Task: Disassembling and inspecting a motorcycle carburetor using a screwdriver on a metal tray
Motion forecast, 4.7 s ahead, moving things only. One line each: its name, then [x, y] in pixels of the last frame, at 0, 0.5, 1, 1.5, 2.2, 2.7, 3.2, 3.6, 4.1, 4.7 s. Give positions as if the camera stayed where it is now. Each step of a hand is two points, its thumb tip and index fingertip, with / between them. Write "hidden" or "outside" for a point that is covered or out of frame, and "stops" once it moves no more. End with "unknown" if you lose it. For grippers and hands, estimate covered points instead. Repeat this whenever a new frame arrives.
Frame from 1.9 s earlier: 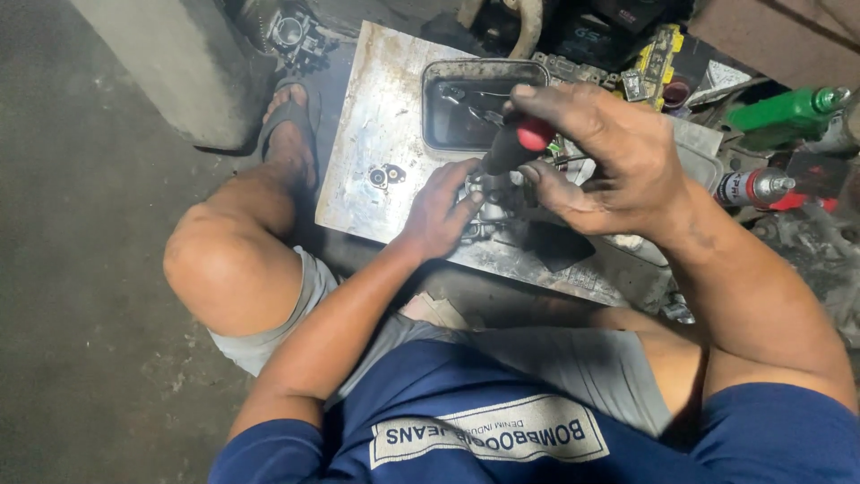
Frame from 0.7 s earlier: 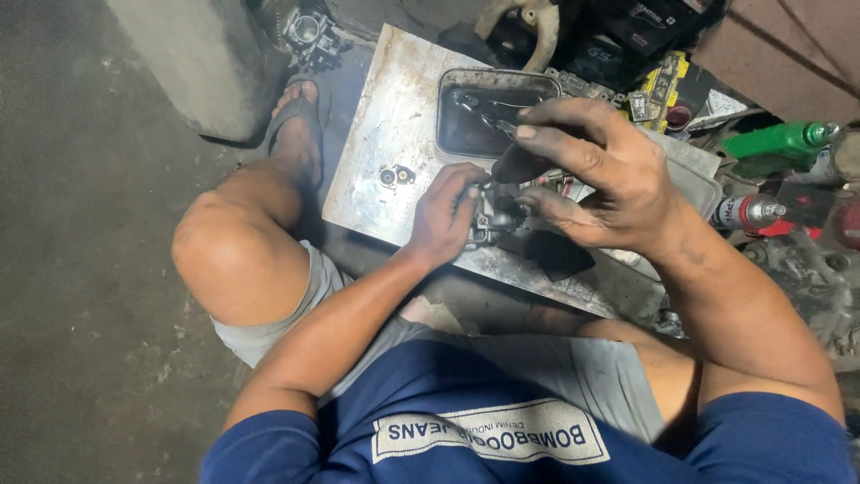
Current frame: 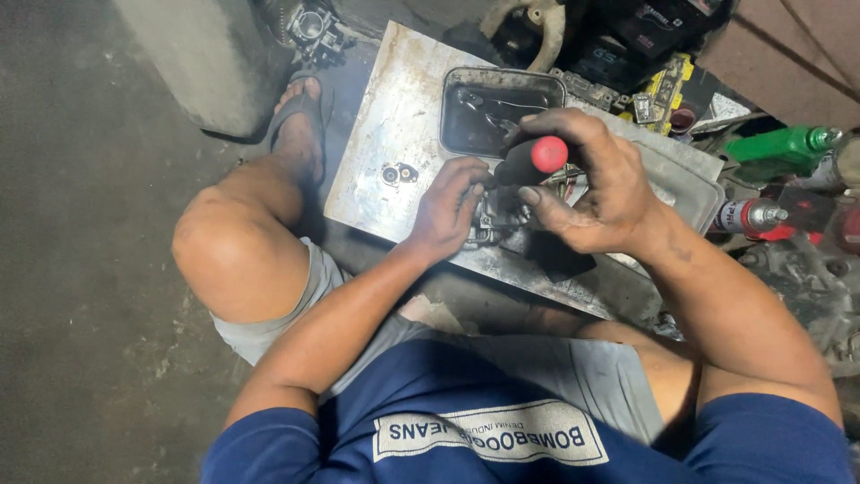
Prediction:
right hand: [531, 191]/[538, 120] [519, 197]/[514, 139] [519, 191]/[519, 136] [530, 188]/[533, 135] [531, 197]/[531, 142] stops

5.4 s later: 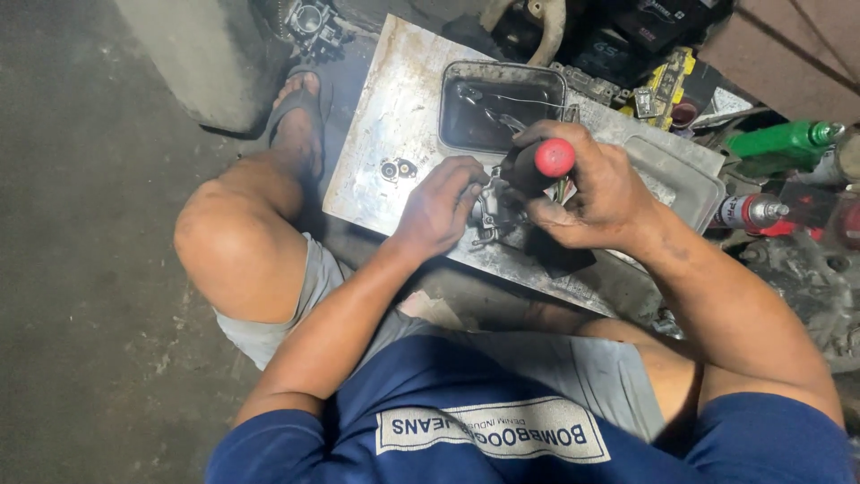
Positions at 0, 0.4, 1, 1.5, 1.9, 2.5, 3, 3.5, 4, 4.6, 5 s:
black screwdriver with red cap: [532, 168] [533, 163] [536, 166] [541, 150] [553, 152] [557, 136] [554, 142] [547, 146] [532, 143] [541, 146] [542, 148]
metal carburetor: [499, 212] [501, 211] [498, 208] [499, 199] [497, 193] [500, 198] [498, 199] [497, 205] [491, 201] stops
left hand: [477, 185]/[484, 181] [475, 188]/[485, 177] [478, 184]/[481, 178] [473, 174]/[482, 168] stops
right hand: [530, 192]/[528, 137] [523, 192]/[527, 135] [527, 188]/[529, 135] [516, 169]/[527, 119] [526, 166]/[547, 120] [522, 150]/[558, 106] [522, 155]/[550, 113] [517, 161]/[544, 112] [510, 166]/[560, 92] [539, 159]/[551, 109] [540, 166]/[549, 117]

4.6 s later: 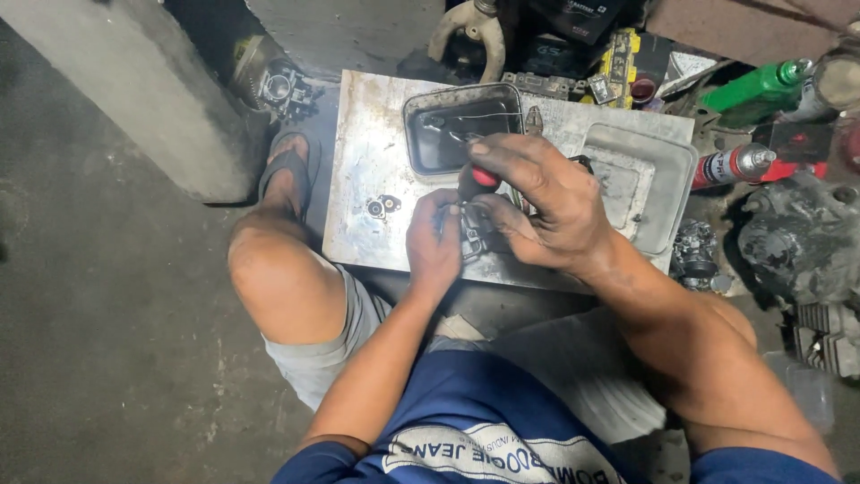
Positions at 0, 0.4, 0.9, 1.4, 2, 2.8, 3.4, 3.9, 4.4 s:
black screwdriver with red cap: [476, 184] [475, 186] [475, 188] [474, 198] [475, 203] [479, 187] stops
right hand: [478, 195]/[474, 152] [480, 202]/[472, 160] [488, 202]/[471, 163] [477, 213]/[462, 168] [477, 210]/[461, 174] [479, 221]/[462, 185] [487, 206]/[473, 164] [492, 207]/[478, 158] [504, 208]/[479, 158]

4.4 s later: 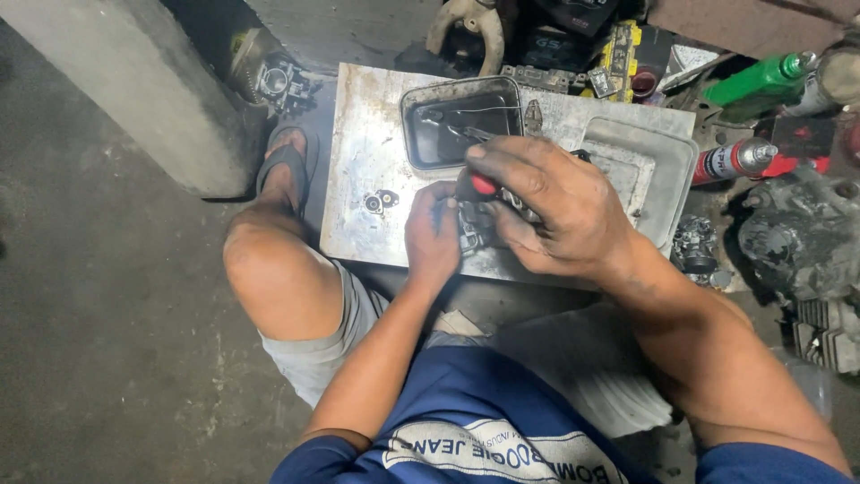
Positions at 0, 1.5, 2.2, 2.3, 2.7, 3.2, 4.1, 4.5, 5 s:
black screwdriver with red cap: [474, 187] [496, 174] [477, 194] [479, 175] [482, 168] [478, 170] [472, 173] [473, 176] [479, 173]
right hand: [504, 205]/[478, 154] [479, 209]/[459, 171] [480, 204]/[464, 164] [497, 193]/[479, 141] [491, 189]/[482, 134] [513, 189]/[484, 137] [498, 192]/[477, 148] [485, 187]/[469, 147] [486, 185]/[470, 134]

